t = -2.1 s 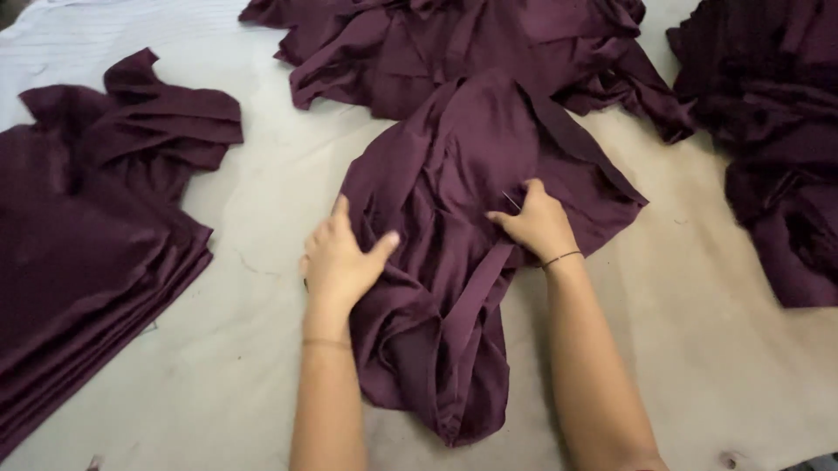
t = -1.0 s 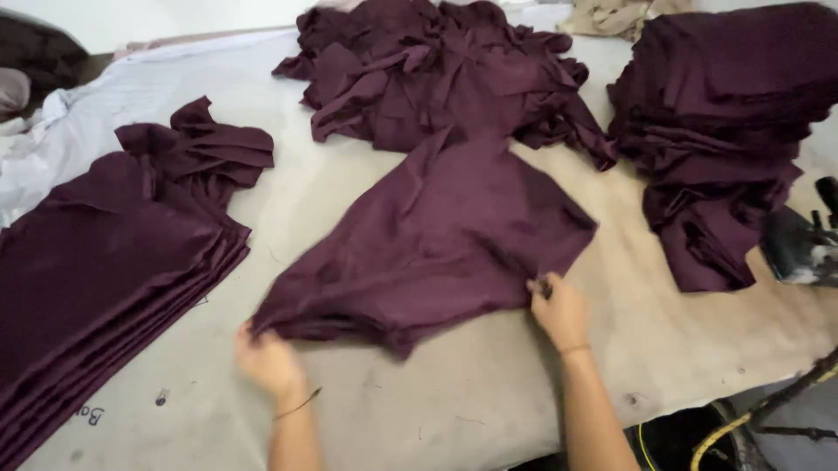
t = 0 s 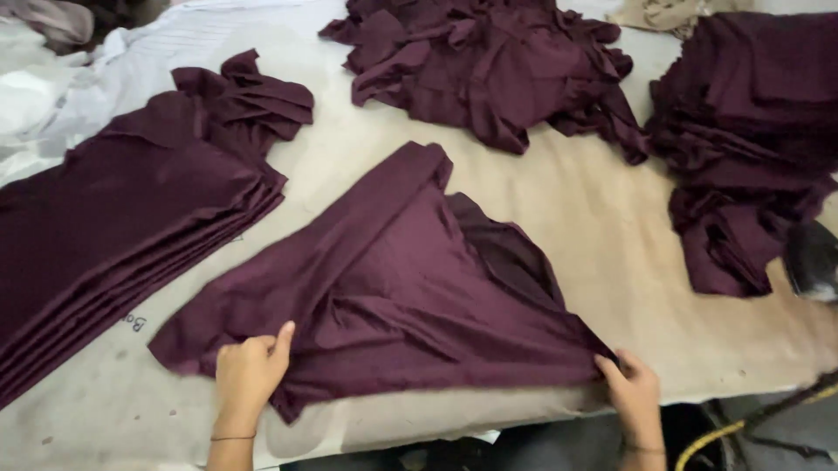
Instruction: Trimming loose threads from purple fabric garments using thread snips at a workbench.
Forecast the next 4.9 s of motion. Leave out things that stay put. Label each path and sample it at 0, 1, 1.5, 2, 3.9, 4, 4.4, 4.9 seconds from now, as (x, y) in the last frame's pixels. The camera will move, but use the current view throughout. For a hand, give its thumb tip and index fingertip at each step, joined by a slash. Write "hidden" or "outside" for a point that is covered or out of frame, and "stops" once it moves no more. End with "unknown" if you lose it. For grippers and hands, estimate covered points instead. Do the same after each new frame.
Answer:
yellow-handled thread snips: (622, 366) (462, 375) (460, 384) (491, 402) (514, 368) (504, 372) (503, 375) (509, 369)
left hand: (292, 330)/(279, 361) (400, 373)/(413, 360) (373, 344)/(375, 352) (386, 376)/(390, 382) unknown
right hand: (595, 357)/(612, 375) (431, 357)/(425, 342) (437, 373)/(451, 360) (495, 387)/(471, 385) (500, 354)/(494, 338) (496, 356)/(491, 337) (490, 366)/(487, 347) (479, 344)/(481, 343)

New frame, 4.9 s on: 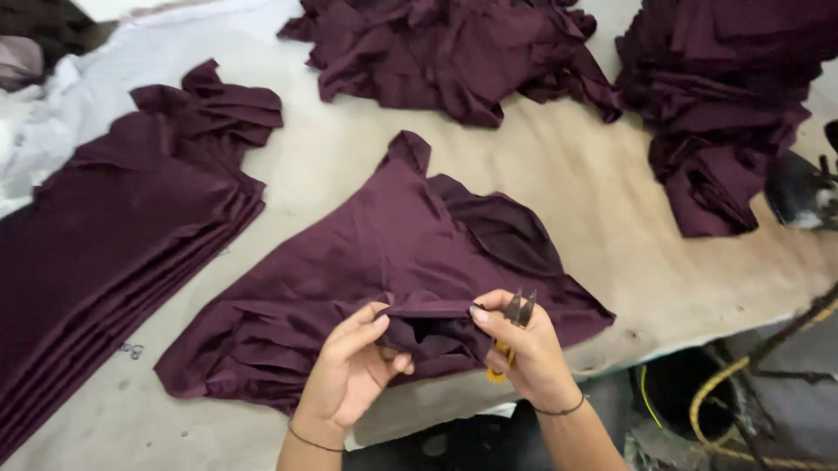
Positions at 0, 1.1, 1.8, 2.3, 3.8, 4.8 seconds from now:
purple satin long-sleeved garment: (386, 275) (376, 286) (374, 118) (341, 239) (317, 272) (315, 295)
yellow-handled thread snips: (509, 334) (574, 302) (734, 116) (487, 387) (538, 271) hidden
left hand: (385, 322)/(386, 316) (224, 361)/(161, 355) (71, 0)/outside (98, 273)/(68, 261) (469, 278)/(450, 250) (469, 333)/(488, 313)
right hand: (477, 314)/(479, 313) (553, 293)/(554, 284) (697, 92)/(707, 122) (466, 406)/(455, 390) (530, 241)/(529, 253) (483, 353)/(481, 341)

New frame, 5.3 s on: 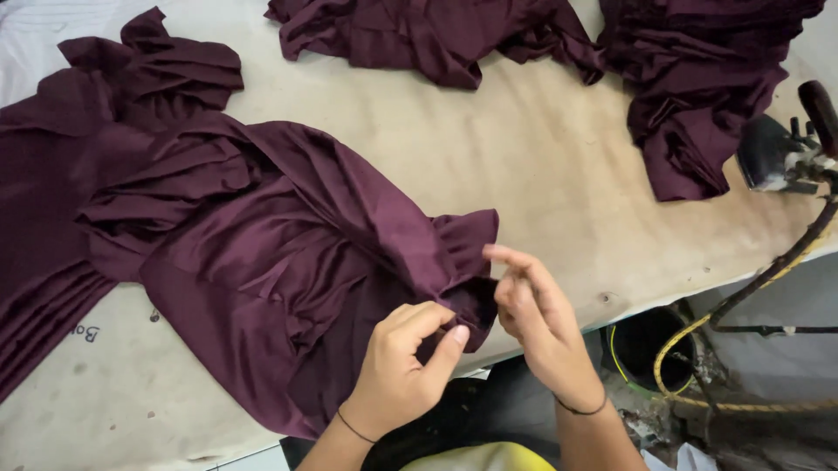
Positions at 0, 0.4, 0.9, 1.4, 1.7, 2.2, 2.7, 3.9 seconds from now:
purple satin long-sleeved garment: (288, 262) (297, 259) (302, 259) (298, 261) (295, 261) (305, 258) (308, 260) (325, 242)
yellow-handled thread snips: hidden (511, 328) (527, 327) (515, 332) (521, 325) (541, 300) (572, 273) (555, 163)
left hand: (462, 331)/(454, 336) (463, 331)/(459, 335) (470, 340)/(461, 352) (467, 339)/(449, 353) (471, 336)/(454, 352) (532, 441)/(517, 446) (484, 470)/(496, 460) (214, 399)/(214, 383)
right hand: (519, 287)/(484, 252) (491, 330)/(476, 303) (499, 327)/(484, 309) (488, 331)/(481, 309) (494, 329)/(481, 302) (498, 306)/(509, 295) (542, 264)/(553, 267) (550, 168)/(541, 155)

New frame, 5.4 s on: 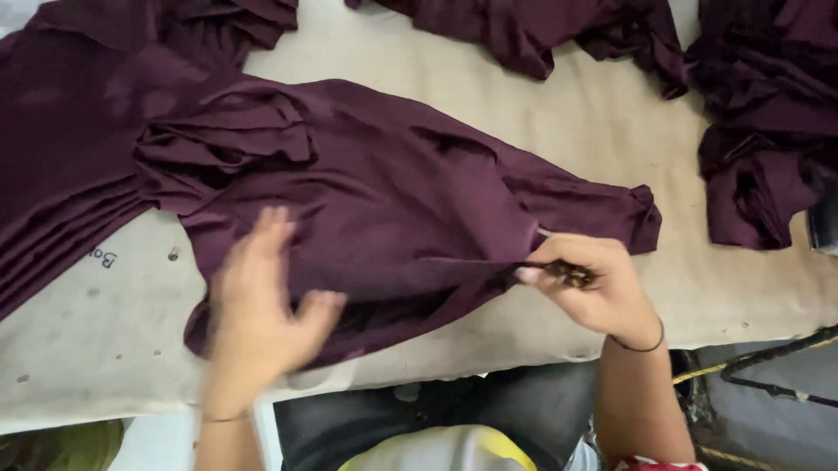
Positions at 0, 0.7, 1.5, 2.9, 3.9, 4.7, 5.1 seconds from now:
purple satin long-sleeved garment: (380, 209) (364, 232) (375, 231) (371, 230) (358, 228) (365, 233) (370, 233)
yellow-handled thread snips: (570, 273) (578, 335) (488, 365) (606, 332) (600, 308) (489, 333) (476, 336)
left hand: (331, 293)/(292, 225) (428, 355)/(412, 347) (430, 367)/(425, 332) (385, 362)/(381, 356) (394, 326)/(404, 324) (381, 304)/(390, 326) (386, 305)/(396, 329)
right hand: (521, 275)/(529, 275) (533, 326)/(522, 317) (487, 370)/(504, 350) (554, 319)/(563, 312) (546, 300)/(560, 295) (486, 335)/(491, 306) (470, 336)/(478, 316)

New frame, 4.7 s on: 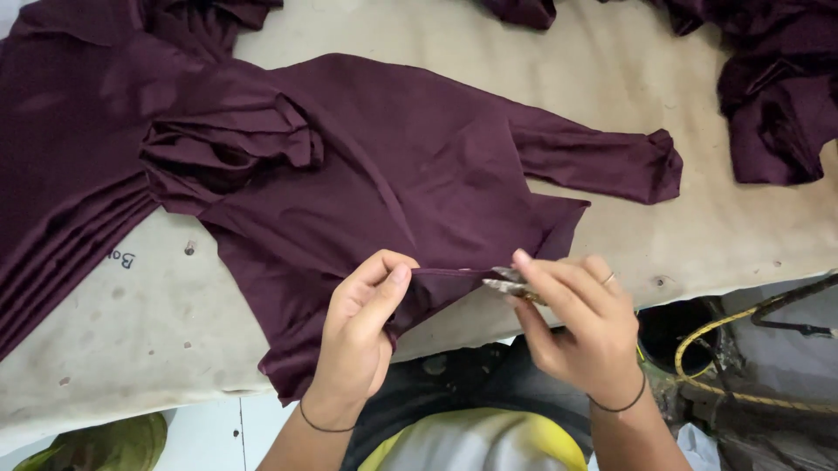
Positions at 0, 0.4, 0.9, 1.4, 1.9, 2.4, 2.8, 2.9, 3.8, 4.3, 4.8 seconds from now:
yellow-handled thread snips: (517, 287) (505, 290) (497, 288) (499, 287) (494, 290) (489, 287) (490, 286) (530, 284) (548, 267) (489, 282) (485, 277)
left hand: (404, 268)/(416, 289) (410, 267)/(422, 291) (415, 268)/(429, 289) (419, 268)/(435, 287) (427, 275)/(440, 294) (431, 276)/(446, 292) (431, 275)/(446, 288) (428, 273)/(439, 292) (404, 283)/(369, 287) (419, 281)/(386, 295) (422, 280)/(389, 296)
right hand: (514, 289)/(517, 259) (499, 291)/(505, 268) (501, 288)/(502, 271) (506, 288)/(505, 271) (504, 289)/(500, 273) (504, 285)/(492, 275) (501, 289)/(494, 278) (505, 291)/(514, 253) (508, 275)/(518, 234) (472, 292)/(475, 251) (477, 287)/(478, 247)

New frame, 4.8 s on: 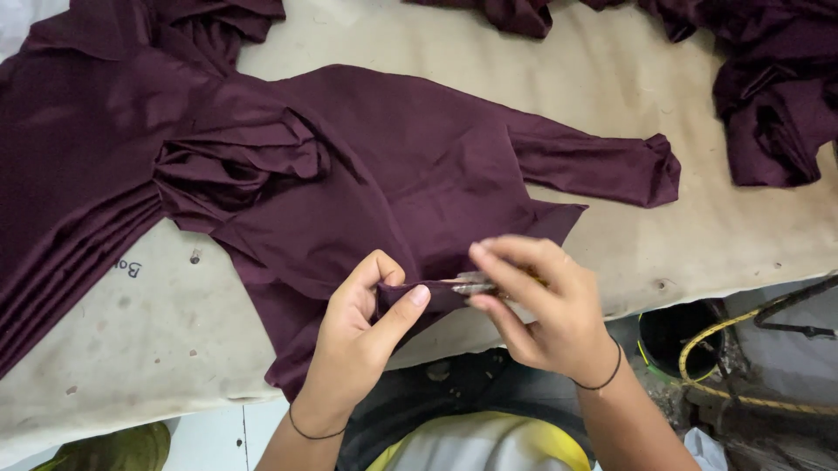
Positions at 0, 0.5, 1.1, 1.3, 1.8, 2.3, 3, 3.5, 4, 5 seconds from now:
purple satin long-sleeved garment: (386, 203) (388, 201) (386, 204) (385, 205) (387, 202) (393, 198) (400, 196) (401, 189) (400, 197) (387, 199)
yellow-handled thread snips: (484, 283) (616, 244) (628, 243) (610, 245) (492, 258) (566, 218) (482, 293) (616, 201) (636, 227) (488, 292)
left hand: (423, 287)/(391, 303) (360, 302)/(367, 286) (328, 308)/(341, 294) (339, 304)/(352, 290) (370, 299)/(384, 280) (289, 326)/(296, 320) (392, 332)/(385, 312) (297, 329)/(296, 321) (338, 360)/(287, 373) (406, 308)/(368, 333)
right hand: (477, 293)/(477, 254) (561, 241)/(573, 236) (577, 233)/(583, 231) (553, 253)/(571, 198) (447, 270)/(449, 270) (526, 214)/(532, 229) (432, 316)/(415, 225) (556, 196)/(573, 207) (581, 219)/(584, 211) (446, 313)/(441, 256)

